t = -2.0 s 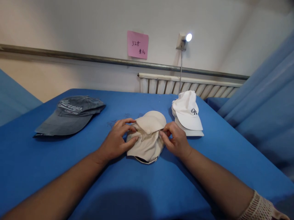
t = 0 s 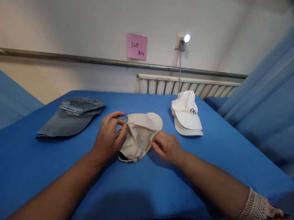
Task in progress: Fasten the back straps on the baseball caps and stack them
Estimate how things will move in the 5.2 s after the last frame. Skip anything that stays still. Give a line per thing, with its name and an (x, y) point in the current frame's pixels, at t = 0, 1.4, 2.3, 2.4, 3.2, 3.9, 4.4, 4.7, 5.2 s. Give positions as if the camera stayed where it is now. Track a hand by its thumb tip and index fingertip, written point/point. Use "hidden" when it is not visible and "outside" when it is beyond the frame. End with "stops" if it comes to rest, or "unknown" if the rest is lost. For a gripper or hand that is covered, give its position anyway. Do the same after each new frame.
beige baseball cap: (140, 136) (147, 116) (192, 79) (197, 82) (188, 104) (185, 105) stops
left hand: (125, 127)/(125, 127) (133, 95)/(135, 95) (173, 101)/(172, 102) (180, 99)/(178, 100) (184, 119)/(181, 124) (179, 120)/(175, 119) (182, 115)/(176, 113) (180, 112)/(172, 108) (179, 113)/(174, 114)
right hand: (152, 144)/(153, 146) (166, 121)/(164, 124) (200, 99)/(197, 103) (202, 99)/(200, 105) (200, 117)/(199, 118) (197, 119)/(194, 117) (195, 118)/(194, 117) (194, 117)/(195, 116) (194, 116)/(195, 116)

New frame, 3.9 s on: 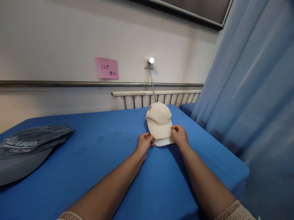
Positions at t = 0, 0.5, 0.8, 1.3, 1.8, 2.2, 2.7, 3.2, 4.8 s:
beige baseball cap: (159, 120) (162, 119) (162, 119) (160, 119) (162, 123) (161, 123) (161, 124) (160, 126) (160, 126)
gray baseball cap with white lettering: (27, 150) (27, 150) (27, 150) (27, 150) (27, 150) (27, 150) (27, 150) (27, 150) (118, 136)
left hand: (156, 135)/(152, 134) (158, 130)/(153, 128) (157, 126)/(150, 123) (155, 127)/(151, 130) (155, 132)/(151, 132) (154, 134)/(152, 131) (154, 134)/(151, 132) (143, 155)/(143, 151) (94, 153)/(99, 146)

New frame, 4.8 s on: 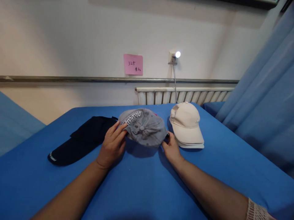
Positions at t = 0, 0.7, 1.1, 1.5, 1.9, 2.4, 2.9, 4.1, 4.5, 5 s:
gray baseball cap with white lettering: (143, 127) (140, 132) (141, 132) (140, 132) (140, 131) (144, 133) (141, 134) (144, 141) (141, 139) (142, 139)
left hand: (126, 140)/(129, 134) (150, 158)/(156, 149) (151, 159)/(154, 153) (142, 149)/(145, 146) (147, 158)/(153, 154) (142, 149)/(146, 142) (153, 156)/(153, 157) (136, 141)/(138, 148) (145, 145)/(147, 152) (144, 142)/(144, 148)

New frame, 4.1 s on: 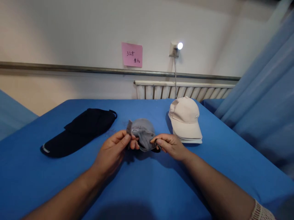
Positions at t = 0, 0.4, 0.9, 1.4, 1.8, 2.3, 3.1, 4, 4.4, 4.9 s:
left hand: (133, 134)/(135, 141) (143, 139)/(145, 146) (142, 136)/(141, 142) (142, 137)/(141, 141) (141, 138)/(141, 141) (143, 142)/(143, 141) (143, 143)/(143, 142) (144, 143)/(143, 144) (145, 146)/(145, 146) (145, 145)/(145, 146)
right hand: (155, 141)/(152, 143) (155, 138)/(154, 141) (154, 139)/(159, 133) (154, 138)/(158, 133) (153, 139)/(158, 132) (153, 142)/(152, 138) (151, 147)/(151, 140) (153, 142)/(150, 142) (151, 147)/(151, 141) (151, 145)/(151, 142)

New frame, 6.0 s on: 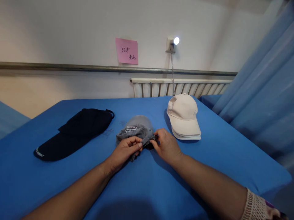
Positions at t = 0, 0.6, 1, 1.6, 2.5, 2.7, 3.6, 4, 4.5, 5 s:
left hand: (145, 144)/(143, 145) (144, 143)/(143, 144) (145, 145)/(142, 149) (146, 148)/(141, 151) (146, 145)/(142, 150) (146, 145)/(141, 150) (140, 137)/(142, 144) (143, 142)/(141, 148) (142, 145)/(142, 150) (144, 145)/(143, 147)
right hand: (153, 140)/(154, 137) (152, 143)/(150, 140) (148, 148)/(147, 148) (148, 149)/(144, 144) (148, 148)/(146, 144) (147, 149)/(145, 145) (147, 144)/(148, 140) (147, 145)/(148, 140) (147, 147)/(146, 142) (146, 149)/(146, 144)

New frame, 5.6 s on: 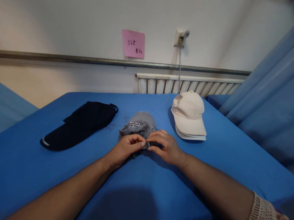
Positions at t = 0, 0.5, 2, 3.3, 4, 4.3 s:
left hand: (147, 144)/(145, 146) (148, 144)/(145, 139) (146, 142)/(144, 138) (145, 141)/(143, 145) (144, 140)/(143, 143) (143, 137)/(142, 139)
right hand: (147, 149)/(146, 143) (147, 148)/(147, 142) (156, 140)/(152, 138) (150, 146)/(148, 142) stops

